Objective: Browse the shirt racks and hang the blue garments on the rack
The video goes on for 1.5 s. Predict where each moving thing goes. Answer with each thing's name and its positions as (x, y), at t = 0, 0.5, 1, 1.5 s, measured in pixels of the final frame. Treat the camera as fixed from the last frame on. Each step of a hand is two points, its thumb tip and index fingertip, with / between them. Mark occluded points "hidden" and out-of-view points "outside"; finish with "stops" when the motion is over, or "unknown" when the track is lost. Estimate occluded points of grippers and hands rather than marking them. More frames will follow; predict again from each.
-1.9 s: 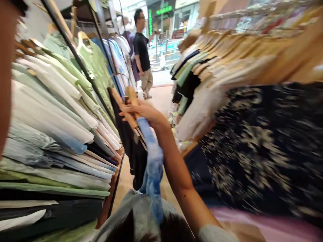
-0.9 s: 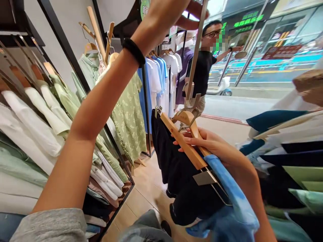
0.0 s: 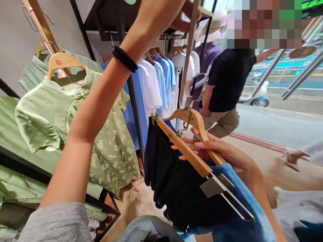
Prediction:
blue tie-dye top on wooden hanger: (237, 208) (227, 128) (196, 116) (208, 111)
dark shorts on clip hanger: (182, 185) (214, 136) (198, 111) (221, 92)
long metal S-hook: (188, 54) (177, 41) (171, 46) (201, 44)
left hand: outside (183, 6)/(186, 12) (174, 43)/(172, 48) (204, 51)/(196, 55)
right hand: (192, 143)/(190, 133) (198, 111)/(189, 110) (183, 108)/(177, 112) (195, 105)/(189, 109)

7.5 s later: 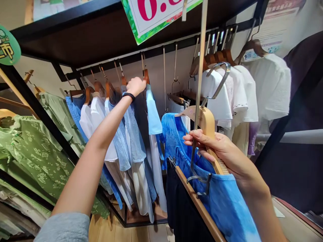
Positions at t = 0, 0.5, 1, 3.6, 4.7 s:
blue tie-dye top on wooden hanger: (207, 178) (177, 161) (173, 160) outside (181, 167)
dark shorts on clip hanger: (187, 215) (160, 186) (162, 190) outside hidden
long metal S-hook: (201, 74) (181, 71) (176, 75) (192, 190) (91, 160)
light blue T-shirt on hanger: (153, 113) (139, 116) (130, 119) (134, 115) (134, 115)
pale blue textured shirt on hanger: (134, 131) (117, 131) stops
left hand: (145, 80)/(138, 84) (143, 91)/(141, 90) (131, 94)/(127, 93) outside (155, 211)/outside
right hand: (190, 131)/(186, 137) (170, 125)/(171, 131) (168, 127)/(168, 133) (210, 159)/(205, 183) (164, 118)/(163, 131)

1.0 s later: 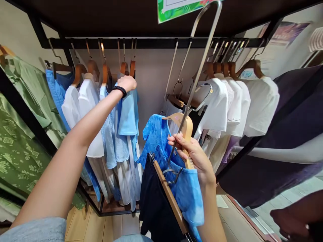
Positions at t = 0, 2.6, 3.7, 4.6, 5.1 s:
blue tie-dye top on wooden hanger: (174, 171) outside (179, 178) outside outside
dark shorts on clip hanger: (159, 205) hidden hidden outside outside
long metal S-hook: (199, 74) (205, 221) hidden (118, 113) (173, 73)
left hand: (132, 85)/(127, 83) outside unknown
right hand: (175, 133)/(170, 138) (226, 184)/(214, 208) (172, 123)/(167, 136) (204, 174)/(198, 163) (235, 218)/(223, 186)

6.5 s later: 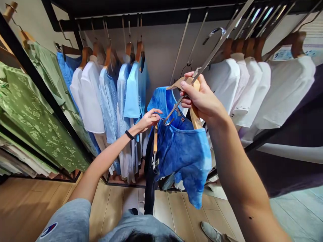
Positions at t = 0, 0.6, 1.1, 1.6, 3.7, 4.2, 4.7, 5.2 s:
blue tie-dye top on wooden hanger: (182, 148) (179, 149) (183, 146) (185, 144) (174, 141) (174, 130) (169, 141) (170, 146)
dark shorts on clip hanger: (150, 171) (141, 158) (137, 159) (137, 166) (154, 143) (155, 141) (153, 165) (143, 168)
long metal S-hook: (212, 57) (194, 74) (190, 46) (199, 55) (161, 61) (173, 67) (171, 70) (174, 95)
left hand: (161, 119)/(162, 114) (159, 104)/(156, 100) (163, 110)/(164, 111) (166, 110)/(164, 115) (163, 79)/(165, 84) (168, 97)/(169, 101) (168, 111)/(166, 118) (163, 110)/(164, 112)
right hand: (180, 84)/(184, 76) (174, 87)/(177, 80) (164, 84)/(167, 75) (175, 78)/(179, 73) (166, 92)/(177, 84) (164, 93)/(175, 84) (162, 98)/(175, 88) (167, 105)/(176, 95)

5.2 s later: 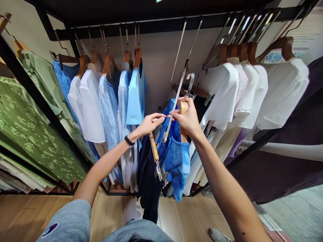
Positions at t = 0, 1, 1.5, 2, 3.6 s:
blue tie-dye top on wooden hanger: (177, 155) (169, 144) (178, 147) (188, 160) (171, 171)
dark shorts on clip hanger: (150, 182) (149, 183) (153, 168) (155, 157) (147, 157)
long metal S-hook: (176, 101) (161, 70) (157, 63) (153, 58) (152, 60)
left hand: (167, 117)/(167, 118) (159, 108)/(159, 114) unknown
right hand: (170, 112)/(178, 101) (155, 99)/(162, 87) (171, 96)/(178, 88) (176, 107)/(182, 98) (156, 121)/(161, 112)

